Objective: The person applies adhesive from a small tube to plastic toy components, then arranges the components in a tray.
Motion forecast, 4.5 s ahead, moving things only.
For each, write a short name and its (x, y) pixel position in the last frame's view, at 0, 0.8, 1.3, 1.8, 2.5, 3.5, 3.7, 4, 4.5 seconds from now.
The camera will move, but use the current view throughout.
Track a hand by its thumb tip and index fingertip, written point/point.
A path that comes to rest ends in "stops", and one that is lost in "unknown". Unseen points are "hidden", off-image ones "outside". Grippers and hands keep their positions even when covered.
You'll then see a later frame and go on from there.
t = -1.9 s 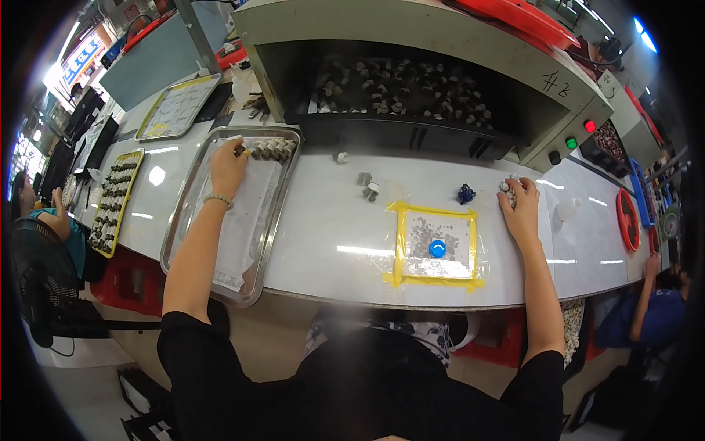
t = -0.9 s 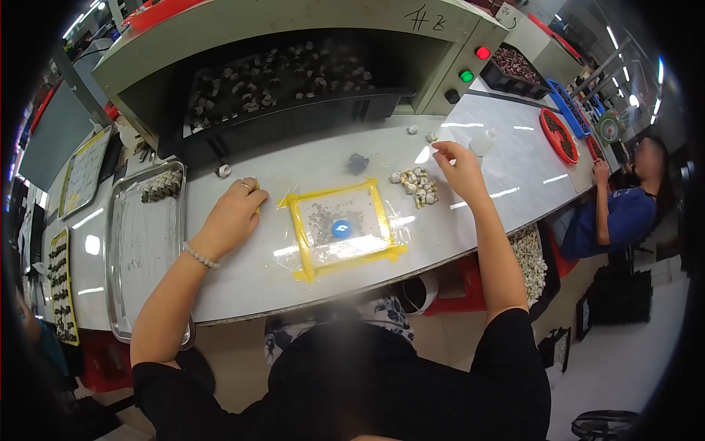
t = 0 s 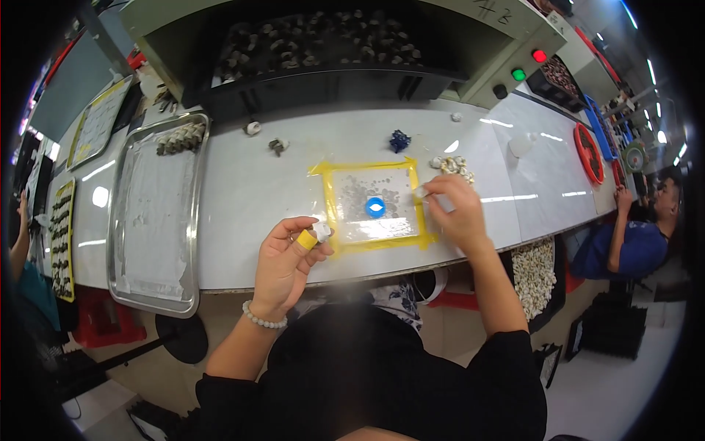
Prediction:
white and olive toy legs: (318, 232) (337, 230) (343, 233) (347, 233) (347, 239) (151, 152) stops
white and gold toy torso: (422, 193) (392, 209) (377, 205) (383, 200) (359, 234) (155, 143) (158, 140) (161, 138) (155, 142)
left hand: (309, 235)/(312, 220) (333, 238)/(332, 219) (338, 242)/(337, 222) (342, 243)/(342, 223) (340, 247)/(342, 232) (153, 155)/(148, 144) (158, 153)/(154, 141) stops
right hand: (434, 195)/(433, 185) (398, 215)/(393, 200) (385, 211)/(378, 196) (389, 210)/(382, 191) (368, 244)/(356, 224) (468, 205)/(469, 193) (466, 206)/(467, 194) stops

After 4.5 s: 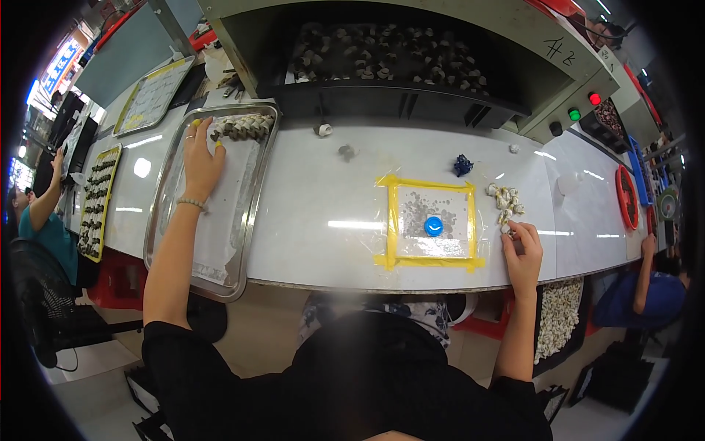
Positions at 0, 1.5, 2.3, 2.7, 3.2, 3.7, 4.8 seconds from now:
white and olive toy legs: (346, 152) (409, 242) (406, 250) (385, 252) (185, 140) (209, 136) (214, 131)
white and gold toy torso: (506, 228) (439, 229) (422, 247) (402, 248) (190, 132) (212, 127) (219, 122)
left hand: (219, 139)/(216, 120) (397, 249)/(400, 231) (395, 256)/(403, 241) (374, 260)/(376, 241) (189, 146)/(185, 138) (212, 139)/(205, 130) (224, 128)/(213, 129)
right hand: (507, 238)/(510, 224) (442, 236)/(437, 218) (427, 256)/(419, 237) (492, 223)/(500, 211) (500, 220)/(505, 209) stops

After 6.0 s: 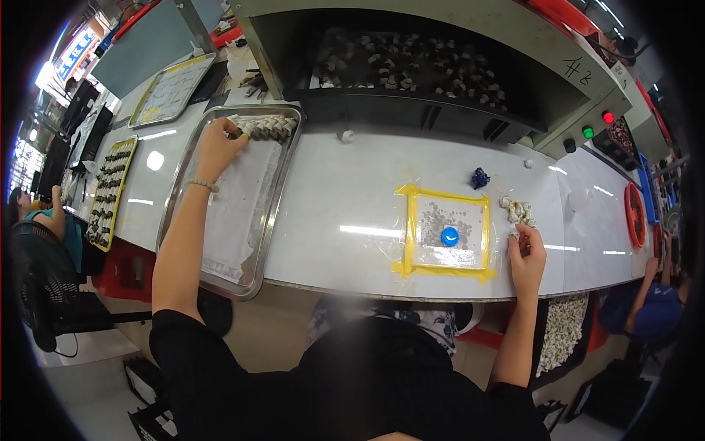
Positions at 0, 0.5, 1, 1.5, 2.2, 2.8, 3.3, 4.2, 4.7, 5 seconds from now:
white and olive toy legs: (346, 137) (346, 137) (346, 137) (350, 136) (337, 250) (416, 245) (429, 249) (394, 259) (198, 144) (219, 131)
white and gold toy torso: (515, 230) (514, 231) (514, 231) (494, 246) (479, 243) (451, 232) (455, 237) (409, 255) (205, 133) (226, 123)
white and gold toy torso: hidden hidden hidden hidden hidden hidden hidden (510, 224) (530, 225) (524, 233)
left hand: (242, 136)/(231, 131) (241, 138)/(233, 126) (243, 134)/(231, 126) (339, 153)/(344, 132) (332, 256)/(339, 244) (410, 249)/(417, 237) (419, 254)/(420, 238) (388, 265)/(386, 249) (202, 151)/(198, 141) (221, 132)/(214, 126)
right hand: (513, 239)/(518, 228) (513, 238)/(518, 228) (511, 240)/(517, 227) (492, 254)/(496, 242) (479, 250)/(479, 237) (456, 240)/(452, 225) (460, 244)/(454, 227) (510, 235)/(511, 220) (529, 231)/(532, 217) (524, 240)/(528, 226)

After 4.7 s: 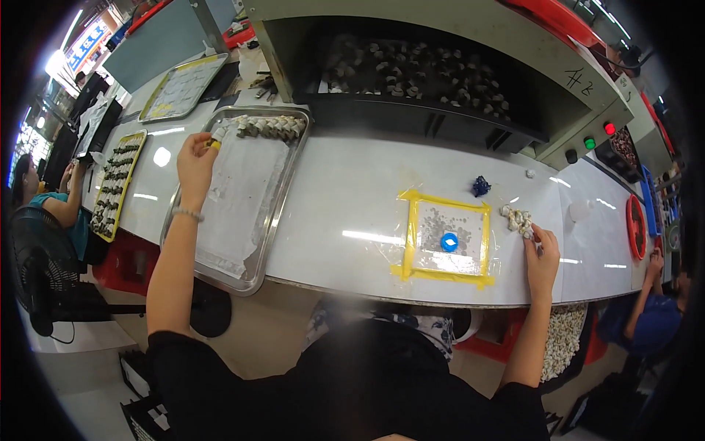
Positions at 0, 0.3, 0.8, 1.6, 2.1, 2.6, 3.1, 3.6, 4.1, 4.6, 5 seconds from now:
white and olive toy legs: (213, 141) (233, 131) (237, 128) hidden hidden hidden hidden hidden hidden hidden hidden
white and gold toy torso: (219, 131) (240, 123) (244, 120) hidden hidden hidden hidden hidden hidden hidden hidden
white and gold toy torso: (531, 235) (524, 243) (522, 244) (514, 247) (511, 245) (511, 242) (512, 243) (512, 241) (512, 241) (495, 252) (469, 254)
handful of white and olive toy legs: hidden hidden hidden hidden hidden hidden (425, 107) (413, 95) (398, 72) (365, 199) (377, 190)
left hand: (216, 148)/(212, 138) (234, 132)/(228, 125) (236, 123)/(227, 115) (427, 99)/(407, 91) (433, 111)/(415, 113) (423, 120)/(408, 105) (431, 119)/(417, 100) (420, 104)/(417, 90) (399, 66)/(401, 60) (361, 217)/(369, 195) (353, 235)/(359, 183)
right hand: (530, 241)/(533, 227) (524, 250)/(528, 236) (522, 251)/(526, 237) (515, 255)/(519, 239) (512, 254)/(517, 239) (512, 254)/(517, 240) (512, 253)/(517, 241) (513, 252)/(517, 239) (512, 251)/(517, 239) (498, 259)/(501, 245) (474, 265)/(474, 251)

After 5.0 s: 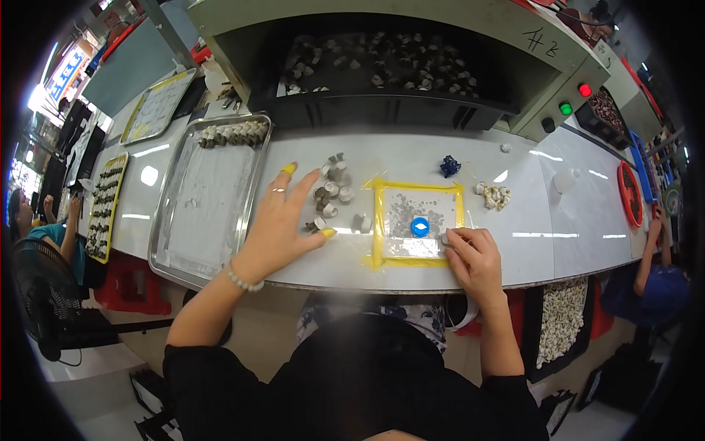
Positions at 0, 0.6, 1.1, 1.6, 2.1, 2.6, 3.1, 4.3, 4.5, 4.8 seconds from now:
white and gold toy torso: (446, 238) (448, 239) (426, 225) (425, 222) (423, 237) (413, 250) (364, 254) (202, 133) stops
white and olive toy legs: (316, 225) (321, 229) (366, 250) (391, 242) (403, 251) (405, 256) (351, 263) (201, 141) stops
white and olive toy legs: hidden (269, 215) (269, 215) (269, 215) (269, 215) (269, 215) (269, 215) (269, 215) (279, 219) (293, 225)
white and gold toy torso: hidden hidden hidden hidden hidden hidden (488, 199) (465, 239) (456, 231) (426, 224)
left hand: (320, 231)/(318, 177) (321, 241)/(318, 219) (356, 246)/(367, 238) (387, 243)/(395, 234) (395, 257)/(399, 242) (396, 261)/(401, 249) (344, 272)/(340, 250) (252, 187)/(253, 165) (273, 227)/(274, 206) (291, 243)/(293, 216)
right hand: (453, 249)/(451, 234) (453, 248)/(456, 233) (431, 233)/(430, 219) (432, 231)/(430, 216) (428, 247)/(425, 228) (421, 262)/(416, 242) (489, 210)/(493, 197) (470, 250)/(472, 230) (462, 242)/(464, 225) (432, 234)/(430, 218)

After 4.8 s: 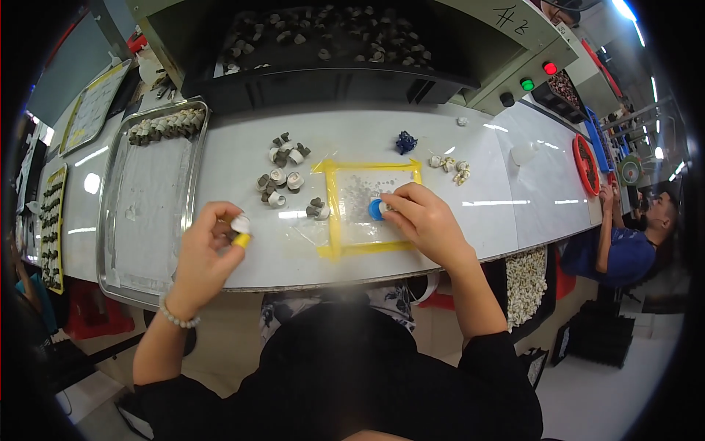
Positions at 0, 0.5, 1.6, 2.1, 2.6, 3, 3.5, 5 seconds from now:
white and olive toy legs: (239, 225) (345, 234) (364, 242) (194, 203) (124, 141) stops
white and gold toy torso: (386, 207) (387, 205) (377, 239) (201, 191) (127, 134) stops
white and olive toy legs: (317, 208) (317, 208) (317, 208) (317, 208) (317, 208) (317, 208) hidden (360, 241)
white and gold toy torso: hidden hidden (437, 161) (435, 162) (430, 203) (419, 206) (382, 209) (370, 235)
left hand: (240, 243)/(238, 213) (344, 245)/(342, 221) (352, 248)/(356, 234) (198, 212)/(190, 192) (125, 142)/(120, 137) (196, 166)/(194, 143) (311, 236)/(325, 213) (354, 246)/(356, 231)
right hand: (390, 215)/(386, 199) (389, 217)/(383, 201) (381, 244)/(373, 227) (445, 170)/(442, 157) (440, 212)/(436, 198) (428, 213)/(425, 198) (390, 214)/(382, 200) (381, 244)/(371, 225)

